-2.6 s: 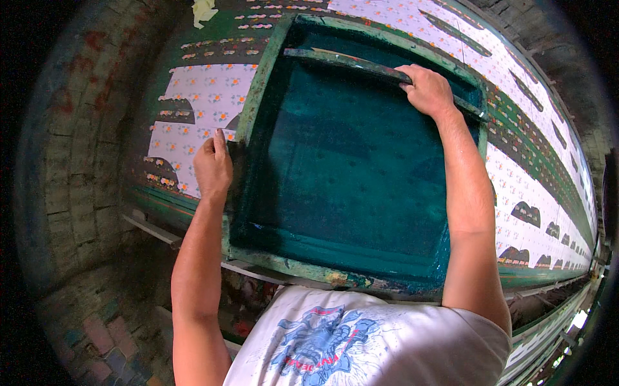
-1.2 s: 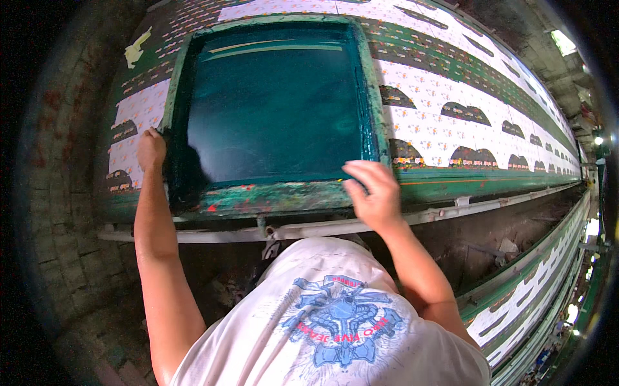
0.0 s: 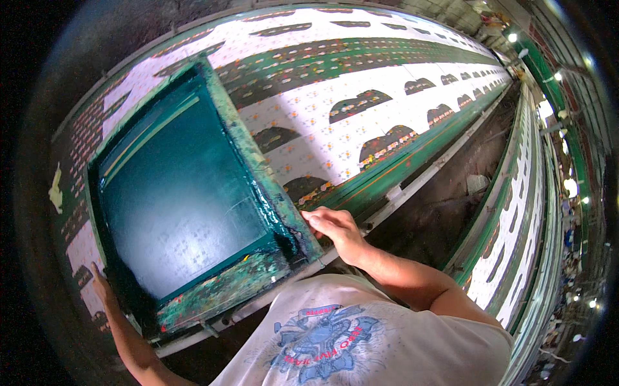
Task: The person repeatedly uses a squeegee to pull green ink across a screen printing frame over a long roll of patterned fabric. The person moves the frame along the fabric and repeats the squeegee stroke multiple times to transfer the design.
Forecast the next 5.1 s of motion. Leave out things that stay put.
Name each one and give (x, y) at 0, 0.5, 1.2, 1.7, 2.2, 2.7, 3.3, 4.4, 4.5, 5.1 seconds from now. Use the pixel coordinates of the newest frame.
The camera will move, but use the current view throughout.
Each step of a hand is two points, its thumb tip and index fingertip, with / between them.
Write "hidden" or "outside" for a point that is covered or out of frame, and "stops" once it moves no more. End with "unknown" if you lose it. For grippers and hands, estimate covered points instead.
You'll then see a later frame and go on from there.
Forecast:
green screen printing frame: (186, 198) (271, 132) (380, 100) (388, 96) (368, 108) (381, 105) (380, 102) (372, 109) stops
paint-stained squeegee: (227, 288) (312, 213) (410, 159) (419, 152) (421, 149) (413, 143) (397, 123) (349, 63) (349, 63) (390, 110)
left hand: (92, 262)/(106, 275) (104, 215)/(128, 211) (276, 132)/(280, 144) (309, 120)/(307, 133) (300, 127)/(304, 146) (316, 116)/(310, 130) (315, 124)/(311, 130) (314, 135)/(309, 142) (313, 136)/(308, 143) (306, 129)/(299, 134)
right hand: (312, 219)/(303, 223) (396, 134)/(387, 134) (441, 118)/(436, 120) (442, 118)/(438, 120) (435, 154)/(430, 144) (426, 139)/(415, 136) (407, 122)/(396, 116) (361, 61)/(350, 59) (360, 62)/(350, 60) (397, 106)/(389, 106)

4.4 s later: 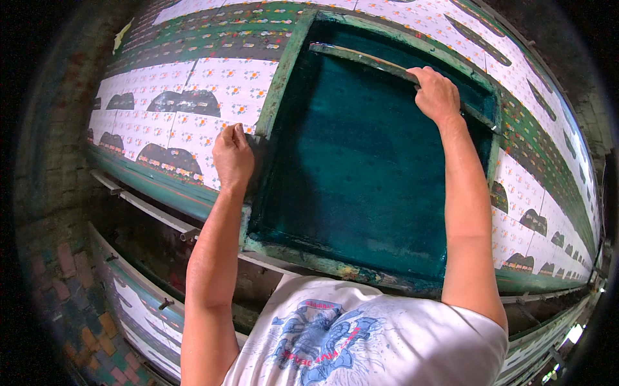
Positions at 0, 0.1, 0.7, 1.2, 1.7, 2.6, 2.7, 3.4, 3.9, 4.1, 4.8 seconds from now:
green screen printing frame: (372, 154) (372, 154) (381, 152) (387, 157) (383, 146) (396, 161) (394, 161) (458, 190) (528, 225) (540, 231) (544, 233)
paint-stained squeegee: (404, 74) (404, 74) (379, 176) (356, 252) (356, 222) (360, 256) (359, 259) (413, 272) (496, 278) (512, 280) (519, 282)
left hand: (239, 125)/(239, 127) (239, 125)/(238, 128) (246, 113)/(245, 113) (256, 109)/(256, 108) (243, 113)/(240, 115) (231, 109)/(230, 134) (228, 110)/(227, 138) (247, 93)/(255, 126) (455, 147)/(444, 167) (494, 181)/(480, 193) (511, 208)/(498, 211)
right hand: (424, 85)/(411, 71) (423, 86)/(410, 72) (397, 182)/(385, 170) (353, 260)/(357, 239) (428, 274)/(432, 268) (456, 264)/(454, 254) (459, 266)/(456, 256) (501, 281)/(498, 267) (540, 271)/(536, 264) (544, 271)/(540, 268) (545, 274)/(541, 270)

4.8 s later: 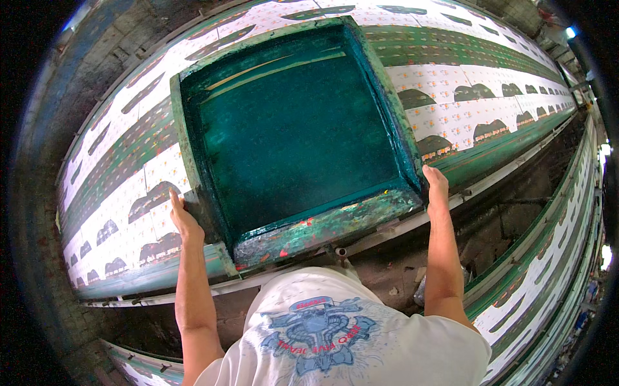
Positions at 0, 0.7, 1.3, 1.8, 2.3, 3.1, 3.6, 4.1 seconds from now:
green screen printing frame: (295, 140) (296, 146) (284, 158) (284, 146) (290, 145) (292, 146) (299, 151) (300, 142)
paint-stained squeegee: (329, 227) (322, 224) (319, 227) (296, 159) (276, 86) (281, 95) (310, 185) (324, 222)
left hand: (171, 192)/(188, 197) (187, 183)/(206, 200) (194, 177)/(210, 186) (192, 183)/(204, 194) (186, 188)/(193, 194) (186, 190)/(193, 196) (192, 182)/(196, 184) (195, 178)/(199, 183)
right hand: (424, 165)/(422, 165) (349, 226)/(333, 218) (340, 224)/(321, 217) (312, 157)/(294, 151) (288, 84)/(273, 83) (291, 93)/(281, 93) (322, 182)/(311, 181) (319, 238)/(317, 214)

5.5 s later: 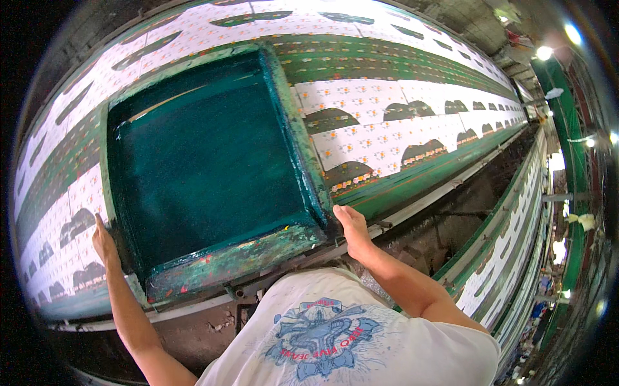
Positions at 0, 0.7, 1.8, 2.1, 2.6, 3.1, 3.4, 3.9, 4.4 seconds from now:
green screen printing frame: (211, 172) (202, 171) (272, 138) (364, 119) (423, 110) (436, 112) (392, 116) (415, 118) (421, 119)
paint-stained squeegee: (237, 261) (227, 260) (292, 236) (382, 193) (437, 171) (449, 166) (443, 167) (441, 161) (442, 166)
left hand: (97, 215)/(109, 232) (96, 213)/(103, 231) (99, 189)/(119, 206) (172, 131)/(200, 151) (320, 117)/(320, 128) (366, 114)/(361, 125) (343, 123)/(329, 136) (365, 115)/(353, 133) (370, 111)/(358, 122)
right hand: (335, 207)/(335, 217) (320, 193)/(316, 175) (401, 155)/(381, 136) (444, 132)/(429, 122) (471, 130)/(461, 124) (475, 132)/(466, 126) (461, 149)/(461, 139) (449, 161)/(443, 157) (450, 165)/(442, 159)

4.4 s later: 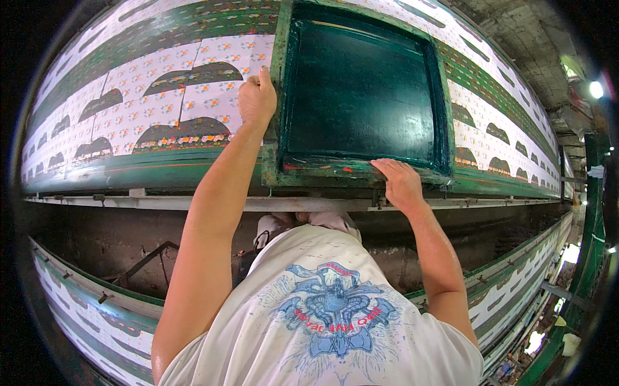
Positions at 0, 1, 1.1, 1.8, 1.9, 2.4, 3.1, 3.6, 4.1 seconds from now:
green screen printing frame: (363, 96) (361, 96) (361, 93) (361, 98) (360, 97) (363, 99) (357, 98) (374, 100) (377, 104)
paint-stained squeegee: (368, 170) (368, 54) (368, 52) (372, 51) (374, 64) (372, 154) (347, 171) (373, 179) (378, 182)
left hand: (264, 69)/(263, 84) (246, 80)/(241, 94) (246, 79)/(241, 93) (247, 77)/(241, 91) (249, 76)/(242, 90) (258, 76)/(253, 82) (241, 78)/(236, 84) (227, 81)/(217, 91) (227, 74)/(224, 102)
right hand: (389, 175)/(376, 160) (380, 57)/(368, 47) (380, 58)/(369, 49) (378, 58)/(371, 51) (380, 71)/(372, 63) (382, 158)/(373, 150) (419, 171)/(423, 163) (447, 174)/(439, 169) (451, 175)/(443, 172)

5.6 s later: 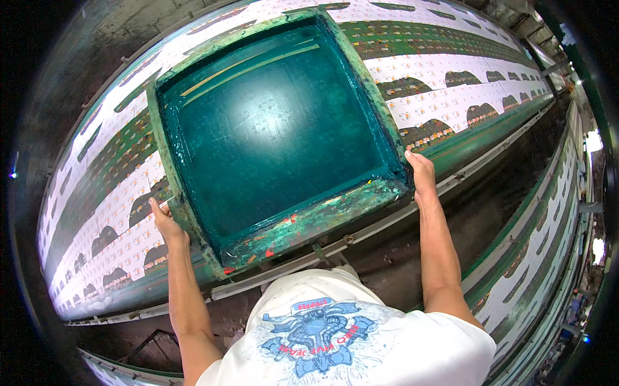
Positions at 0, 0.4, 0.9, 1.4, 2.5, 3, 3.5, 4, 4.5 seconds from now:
green screen printing frame: (276, 140) (295, 135) (297, 138) (284, 140) (282, 139) (285, 138) (285, 140) stops
paint-stained squeegee: (314, 224) (335, 215) (330, 216) (316, 201) (270, 97) (266, 89) (262, 76) (288, 136) (316, 209)
left hand: (150, 199)/(178, 198) (162, 190)/(190, 193) (176, 183)/(196, 187) (183, 174)/(200, 184) (185, 185)/(194, 192) (183, 189)/(190, 196) (182, 190)/(188, 199) (183, 178)/(190, 186) (187, 178)/(191, 179)
right hand: (406, 152)/(402, 153) (410, 155)/(409, 154) (368, 213)/(361, 193) (338, 195)/(320, 192) (286, 97)/(269, 93) (283, 85)/(267, 84) (271, 77)/(266, 72) (300, 133)/(289, 131) (330, 208)/(317, 200)

